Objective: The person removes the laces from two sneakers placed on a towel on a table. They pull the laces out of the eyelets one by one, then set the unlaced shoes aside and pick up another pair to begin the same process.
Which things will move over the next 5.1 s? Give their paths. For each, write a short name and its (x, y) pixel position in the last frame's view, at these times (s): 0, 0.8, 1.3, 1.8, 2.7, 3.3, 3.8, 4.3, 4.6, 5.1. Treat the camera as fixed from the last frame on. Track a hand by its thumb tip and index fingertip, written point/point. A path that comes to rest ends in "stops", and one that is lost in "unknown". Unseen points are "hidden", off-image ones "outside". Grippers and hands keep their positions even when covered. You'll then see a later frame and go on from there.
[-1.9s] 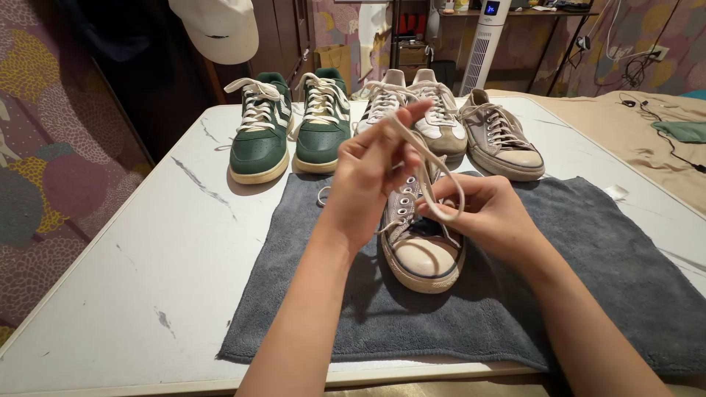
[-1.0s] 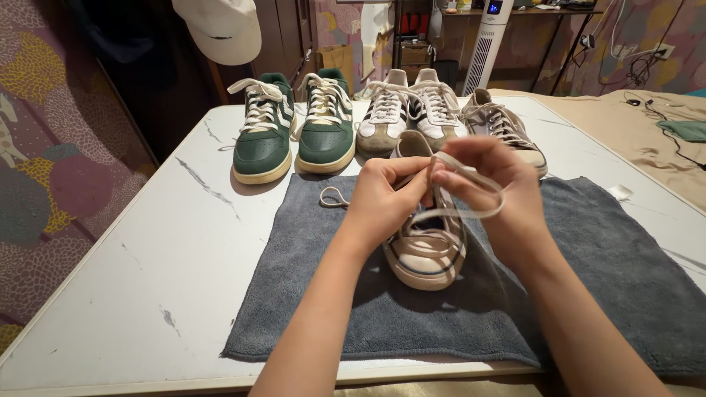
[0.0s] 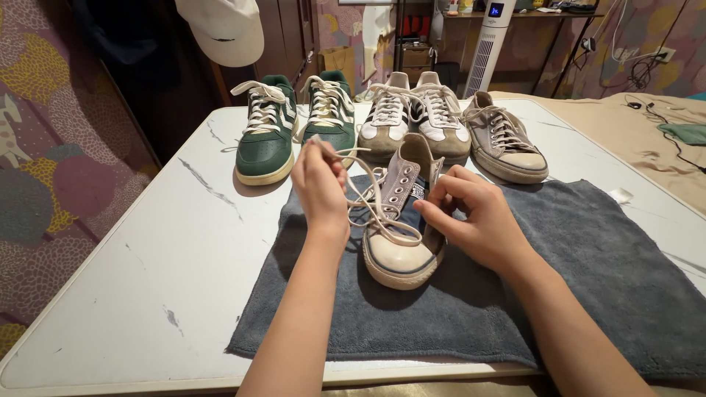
off-white shoelace: (373, 204) (377, 201) (387, 190) (402, 168) (410, 173) (408, 168) (404, 170) (404, 177) stops
left hand: (311, 141)/(331, 156) (341, 159)/(331, 156) (362, 171)/(340, 156) (402, 182)/(377, 145) (411, 197)/(393, 160) (386, 174)/(379, 157) (377, 175)/(375, 159) (400, 183)/(383, 156) (401, 181)/(375, 155) (395, 175)/(383, 147)
right hand: (419, 209)/(435, 212) (396, 239)/(410, 234) (430, 179)/(425, 188) (434, 185)/(426, 190) (409, 236)/(401, 228) (395, 232)/(399, 222) (389, 230)/(391, 223) (392, 222)/(390, 216) (382, 219)/(390, 224) (400, 191)/(399, 201)

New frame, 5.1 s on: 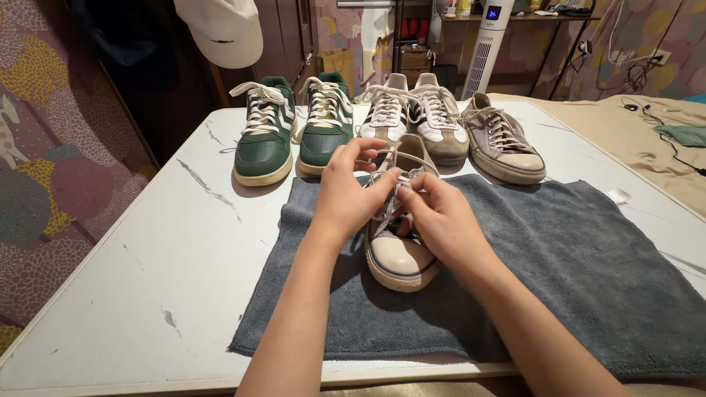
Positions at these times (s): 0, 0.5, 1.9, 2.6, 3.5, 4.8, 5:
off-white shoelace: (402, 179) (423, 181) (442, 191) (476, 193) (424, 192) (441, 192) (446, 193)
left hand: (395, 173)/(383, 145) (416, 196)/(401, 148) (391, 196)/(391, 158) (389, 193)/(380, 160) (391, 184)/(379, 174) (395, 181)/(388, 168) (399, 177)/(393, 168)
right hand: (400, 189)/(398, 199) (466, 171)/(451, 180) (391, 229)/(399, 219) (544, 160)/(535, 165) (427, 192)/(424, 178) (469, 184)/(480, 159) (432, 193)/(438, 163)

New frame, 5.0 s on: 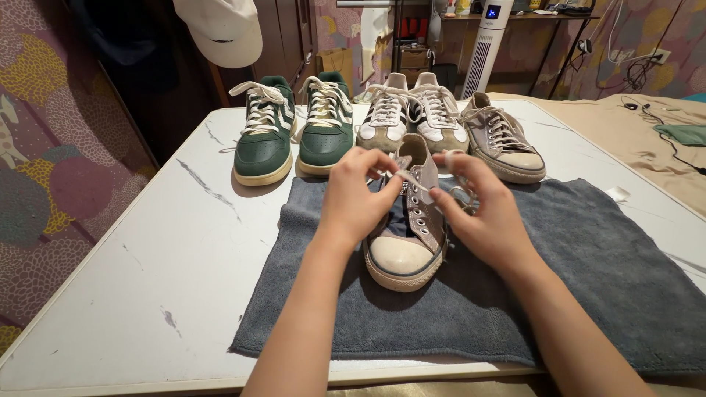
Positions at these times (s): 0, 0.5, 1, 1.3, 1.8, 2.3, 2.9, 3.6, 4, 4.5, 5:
gray canvas sneaker with white toe cap: (406, 219) (413, 222) (409, 219) (409, 218) (408, 219) (409, 216) (394, 170) (371, 136) (385, 143) (393, 145) (416, 141)
off-white shoelace: (447, 193) (480, 209) (479, 216) (478, 215) (475, 218) (467, 218) (505, 213) (472, 206) (480, 227) (502, 225) (502, 225)
left hand: (400, 177)/(394, 168) (417, 178)/(417, 164) (383, 168)/(378, 161) (395, 177)/(373, 167) (417, 196)/(373, 167) (378, 182)/(373, 200) (350, 148)/(354, 163) (310, 136)/(326, 158) (327, 135)/(346, 162) (333, 139)/(348, 164) (366, 132)/(384, 140)
right hand: (433, 193)/(439, 163) (541, 163)/(518, 155) (534, 173)/(509, 173) (525, 156)/(523, 181) (511, 160)/(515, 144) (480, 164)/(466, 163) (449, 190)/(461, 168) (475, 211)/(490, 215) (478, 228)/(514, 249) (467, 173)/(477, 176) (452, 179)/(433, 179)

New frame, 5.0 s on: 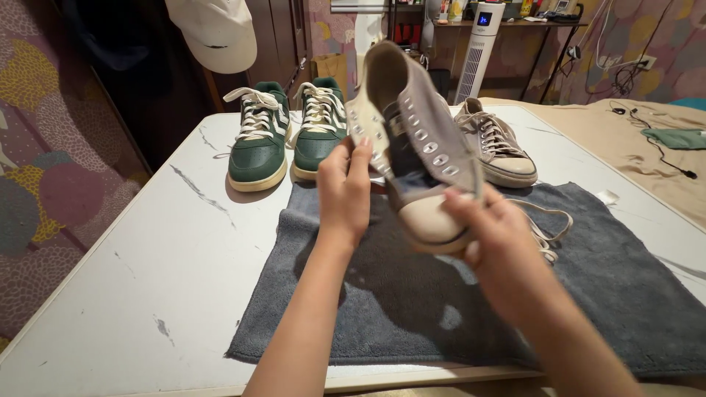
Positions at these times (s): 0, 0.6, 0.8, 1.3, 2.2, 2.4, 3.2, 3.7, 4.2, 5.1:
gray canvas sneaker with white toe cap: (414, 152) (594, 149) (582, 158) (571, 153) (572, 160) stops
off-white shoelace: (545, 232) (545, 232) (545, 232) (545, 232) (545, 232) (545, 232) (545, 232) (545, 232) (522, 229) (519, 222)
gray canvas sneaker with white toe cap: (496, 144) (496, 144) (496, 144) (496, 144) (491, 149) (492, 148) (512, 119) (398, 169) (400, 219) (386, 239)
off-white shoelace: (494, 135) (494, 135) (494, 135) (494, 135) (494, 135) (494, 135) (509, 102) (391, 155) (401, 194) (393, 211)
left hand: (364, 142)/(381, 150) (397, 206)/(382, 192) (398, 206)/(382, 192) (395, 206)/(380, 194) (395, 211)/(380, 196) (396, 211)/(381, 196) (398, 204)/(383, 190) (363, 131)/(376, 133) (371, 164)/(385, 165) (367, 184)/(365, 197)
right hand: (448, 188)/(429, 187) (611, 163)/(589, 168) (609, 168)/(588, 174) (607, 163)/(604, 183) (479, 187)/(531, 153) (479, 183)/(533, 150) (496, 152)/(547, 127) (411, 244)/(436, 167) (437, 256)/(426, 222) (505, 229)/(507, 217)

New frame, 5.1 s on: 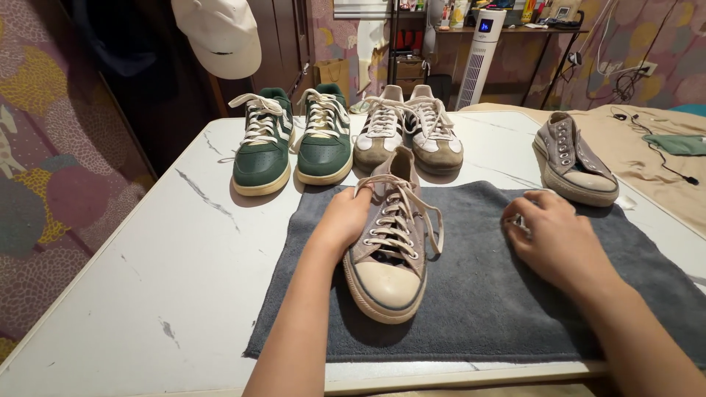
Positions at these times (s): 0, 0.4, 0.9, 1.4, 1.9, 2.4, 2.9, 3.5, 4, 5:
off-white shoelace: (521, 223) (522, 219) (550, 234) stops
gray canvas sneaker with white toe cap: (388, 239) (387, 244) (439, 258) stops
off-white shoelace: (395, 212) (393, 214) (440, 226) (435, 225) (435, 219) (431, 222) (432, 225) (440, 224) (449, 220) (448, 220)
left hand: (369, 185)/(367, 198) (365, 188)/(372, 202) (401, 193)/(404, 203) (398, 202)/(388, 218) (390, 192)/(380, 183) (393, 181)/(390, 188) (419, 197)/(408, 200) (439, 219)/(408, 186) (440, 222)/(439, 183) (443, 209)/(442, 197)
right hand: (507, 229)/(508, 218) (509, 209)/(522, 205) (477, 194)/(474, 174) (444, 221)/(448, 192) (483, 203)/(472, 201) (457, 225)/(459, 210) (446, 228)/(456, 216) (477, 202)/(477, 199) (643, 188)/(627, 186) (520, 188)/(529, 195)

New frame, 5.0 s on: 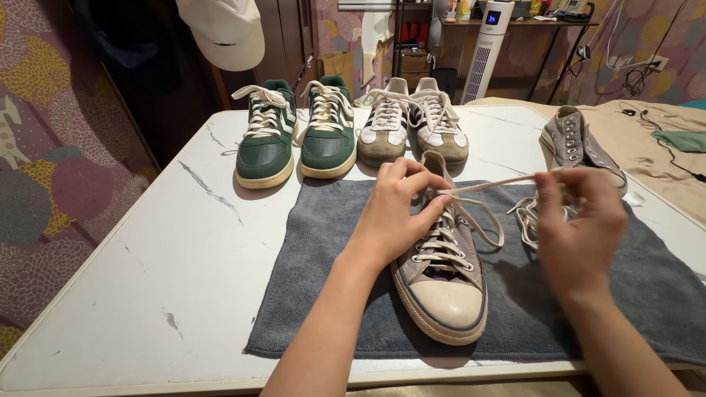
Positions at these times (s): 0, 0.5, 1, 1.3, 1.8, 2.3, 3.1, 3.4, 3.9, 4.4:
off-white shoelace: (452, 214) (445, 220) (437, 224) (435, 215) (434, 216) (443, 224) (439, 222) (437, 222) (436, 223) (444, 224)
left hand: (448, 202)/(446, 191) (442, 189)/(437, 183) (445, 192)/(440, 169) (407, 156)/(403, 128) (350, 161)/(349, 168) (436, 187)/(437, 161) (424, 185)/(423, 189) (423, 187)/(421, 186) (427, 194)/(429, 192) (441, 207)/(430, 198)
right hand: (526, 182)/(535, 189) (529, 183)/(529, 191) (455, 224)/(456, 193) (472, 214)/(468, 179) (479, 207)/(476, 200) (505, 188)/(492, 195) (444, 189)/(441, 197) (441, 198)/(441, 197) (442, 208)/(450, 198) (466, 196)/(482, 218)

